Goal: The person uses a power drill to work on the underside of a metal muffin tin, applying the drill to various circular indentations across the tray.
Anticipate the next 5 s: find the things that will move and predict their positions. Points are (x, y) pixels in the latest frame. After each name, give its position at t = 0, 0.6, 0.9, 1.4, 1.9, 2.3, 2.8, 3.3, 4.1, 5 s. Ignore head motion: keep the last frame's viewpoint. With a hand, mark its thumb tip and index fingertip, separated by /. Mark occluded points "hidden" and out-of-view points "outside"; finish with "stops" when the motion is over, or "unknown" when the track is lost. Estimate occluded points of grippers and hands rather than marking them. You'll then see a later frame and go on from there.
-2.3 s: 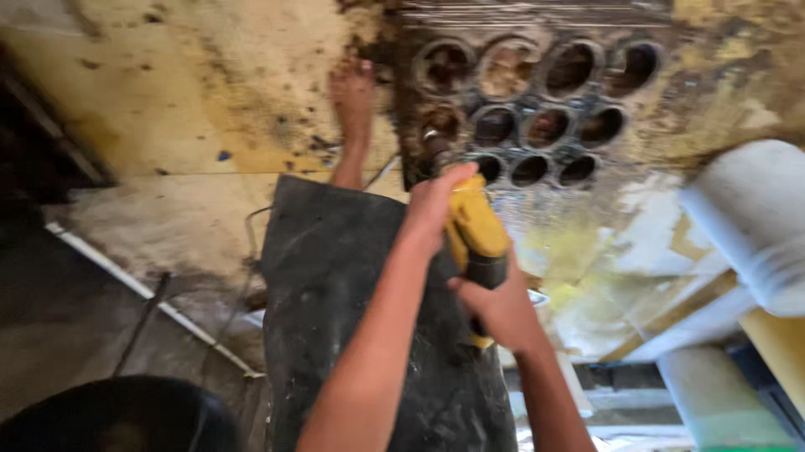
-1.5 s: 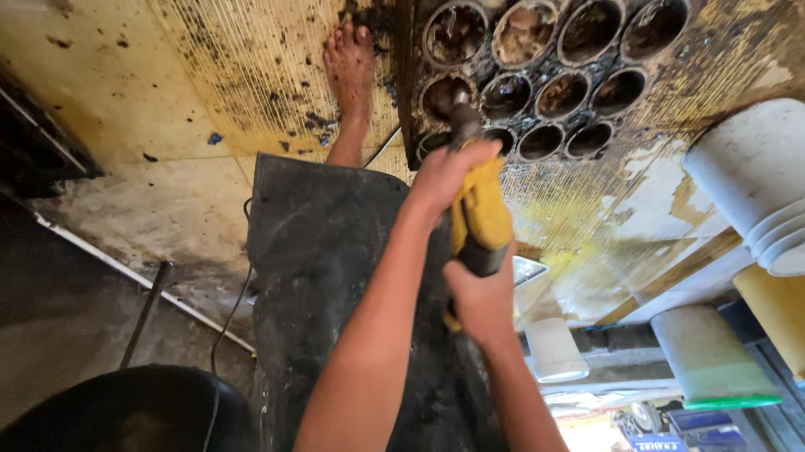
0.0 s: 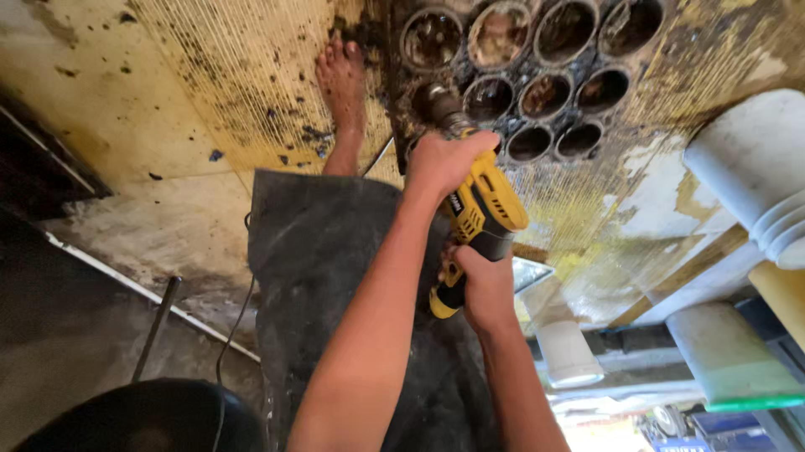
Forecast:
yellow and black power drill: (484, 201) (472, 191) (462, 194) (469, 196) (465, 197) (464, 196) (463, 191) (475, 175) (514, 200) (528, 192)
left hand: (481, 145)/(462, 163) (466, 136)/(447, 161) (465, 141)/(467, 151) (474, 131)/(472, 153) (462, 137)/(460, 157) (458, 143)/(458, 163) (465, 132)/(461, 153) (463, 120)/(462, 143) (537, 142)/(522, 144) (541, 131)/(524, 148)
right hand: (454, 250)/(451, 239) (448, 243)/(446, 238) (436, 248)/(472, 189) (445, 254)/(479, 201) (438, 253)/(458, 221) (439, 251)/(459, 217) (442, 253)/(464, 204) (461, 239)/(479, 192) (484, 249)/(521, 200) (507, 245)/(523, 221)

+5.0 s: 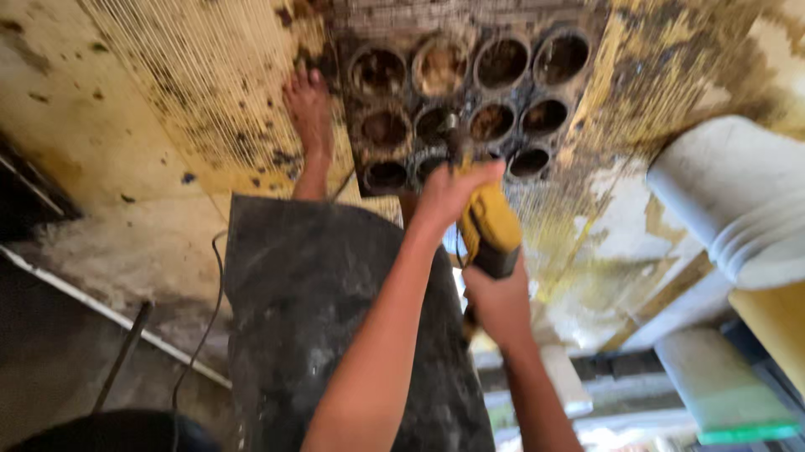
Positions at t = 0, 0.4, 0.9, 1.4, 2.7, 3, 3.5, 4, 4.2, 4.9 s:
yellow and black power drill: (488, 220) (475, 221) (455, 217) (510, 239) (515, 204) (508, 220) (508, 213) (520, 218) (509, 207) (551, 226)
left hand: (494, 164)/(484, 178) (478, 176)/(471, 185) (467, 164)/(458, 173) (517, 197)/(506, 194) (515, 162)/(503, 171) (513, 172)/(504, 180) (524, 160)/(514, 169) (532, 163)/(523, 167) (518, 151)/(510, 158) (565, 188)/(521, 164)
right hand: (470, 271)/(486, 247) (461, 277)/(471, 230) (436, 271)/(460, 209) (532, 297)/(521, 228) (509, 238)/(501, 245) (494, 254)/(489, 258) (492, 248)/(491, 249) (504, 253)/(498, 245) (490, 245)/(494, 232) (530, 267)/(525, 265)

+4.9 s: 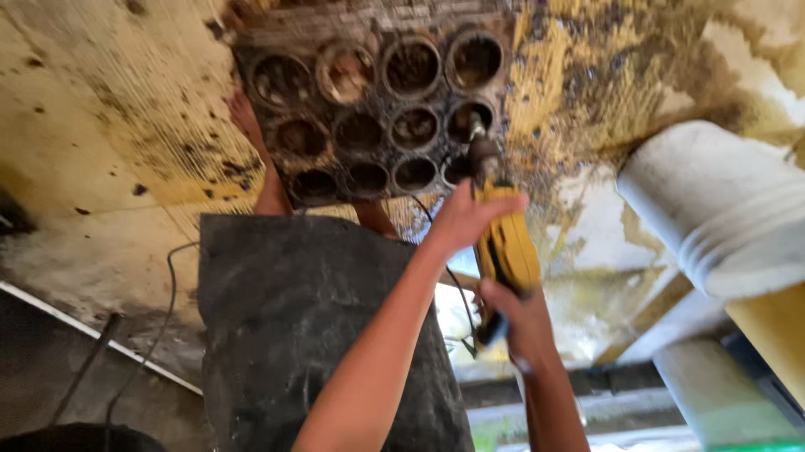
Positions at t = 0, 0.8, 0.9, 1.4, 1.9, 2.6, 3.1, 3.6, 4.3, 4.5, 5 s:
yellow and black power drill: (506, 246) (518, 217) (525, 220) (533, 197) (556, 173) (558, 177) (557, 180) (527, 207) (507, 178) (504, 173) (438, 164)
left hand: (517, 210)/(479, 187) (528, 173)/(513, 186) (527, 176)/(510, 186) (534, 143)/(512, 161) (557, 116)/(533, 130) (555, 124)/(531, 145) (565, 139)/(532, 167) (526, 151)/(505, 162) (501, 112)/(479, 136) (514, 111)/(499, 129) (423, 98)/(411, 123)
right hand: (485, 286)/(483, 284) (518, 252)/(498, 252) (518, 253)/(512, 254) (514, 252)/(515, 228) (526, 224)/(523, 217) (539, 228)/(530, 223) (538, 225)/(535, 223) (505, 271)/(505, 253) (489, 231)/(480, 215) (476, 224)/(480, 216) (419, 220)/(432, 193)

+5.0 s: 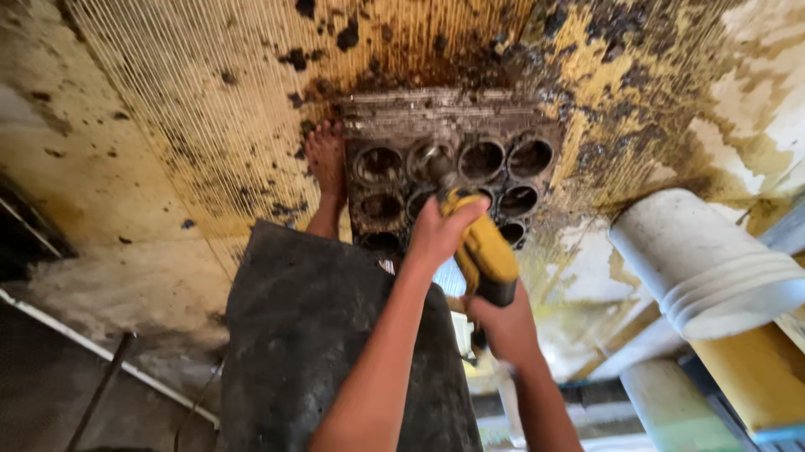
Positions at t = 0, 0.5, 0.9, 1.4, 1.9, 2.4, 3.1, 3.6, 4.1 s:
yellow and black power drill: (484, 251) (477, 250) (464, 248) (477, 236) (479, 235) (485, 236) (481, 241) (431, 235) (431, 233)
left hand: (477, 200)/(460, 208) (488, 198)/(462, 207) (477, 201)/(468, 207) (481, 185)/(479, 195) (485, 192)/(469, 201) (483, 190)/(460, 199) (494, 195)/(478, 204) (428, 185)/(423, 189) (425, 191)/(425, 200)
right hand: (468, 299)/(476, 271) (453, 295)/(453, 296) (440, 295)/(446, 291) (453, 286)/(454, 282) (454, 275)/(453, 279) (464, 281)/(465, 278) (454, 280)/(451, 280) (405, 273)/(425, 253) (408, 283)/(414, 279)

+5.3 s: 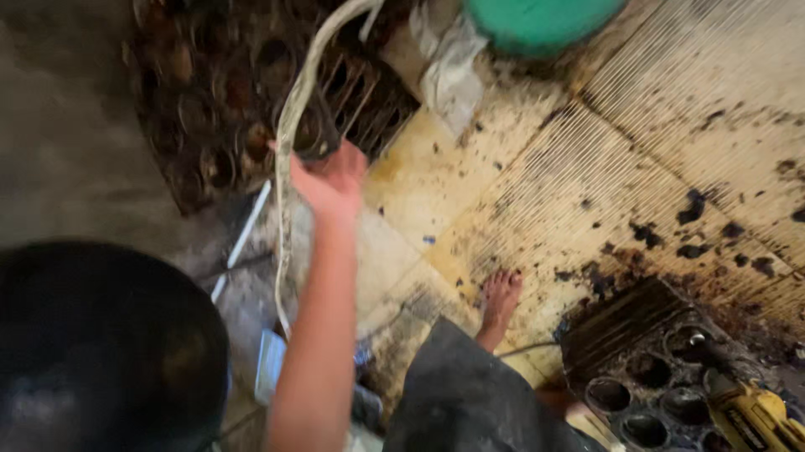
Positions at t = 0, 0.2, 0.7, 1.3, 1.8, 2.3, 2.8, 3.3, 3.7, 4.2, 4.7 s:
yellow and black power drill: (752, 417) (733, 410) (749, 442) outside outside outside outside outside outside outside outside
dirty metal muffin tin: (252, 82) (204, 76) (419, 183) outside (715, 425) outside stops
left hand: (287, 154)/(314, 148) (217, 145)/(236, 117) (392, 258)/(399, 244) (632, 440)/(623, 445) (560, 396)/(554, 399) outside outside outside outside outside outside
right hand: (731, 396)/(724, 402) (745, 393)/(736, 395) outside/(746, 439) outside outside outside outside outside outside outside outside

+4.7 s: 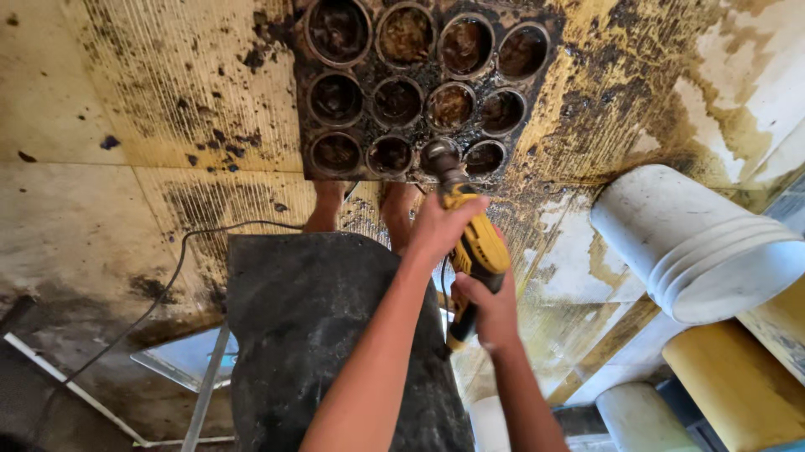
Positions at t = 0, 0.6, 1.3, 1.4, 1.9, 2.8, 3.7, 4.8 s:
yellow and black power drill: (475, 241) (473, 241) (472, 251) (467, 252) (424, 261) (438, 245) (361, 244) (365, 216)
left hand: (481, 202)/(469, 206) (483, 201)/(469, 201) (489, 217)/(465, 213) (487, 213)/(453, 202) (434, 222)/(429, 221) (439, 203)/(431, 210) (369, 204)/(373, 206) (381, 171)/(381, 172)
right hand: (455, 283)/(483, 228) (463, 280)/(479, 235) (449, 282)/(466, 255) (452, 277)/(463, 254) (408, 309)/(449, 247) (414, 284)/(437, 236) (335, 294)/(380, 228) (327, 265)/(387, 199)

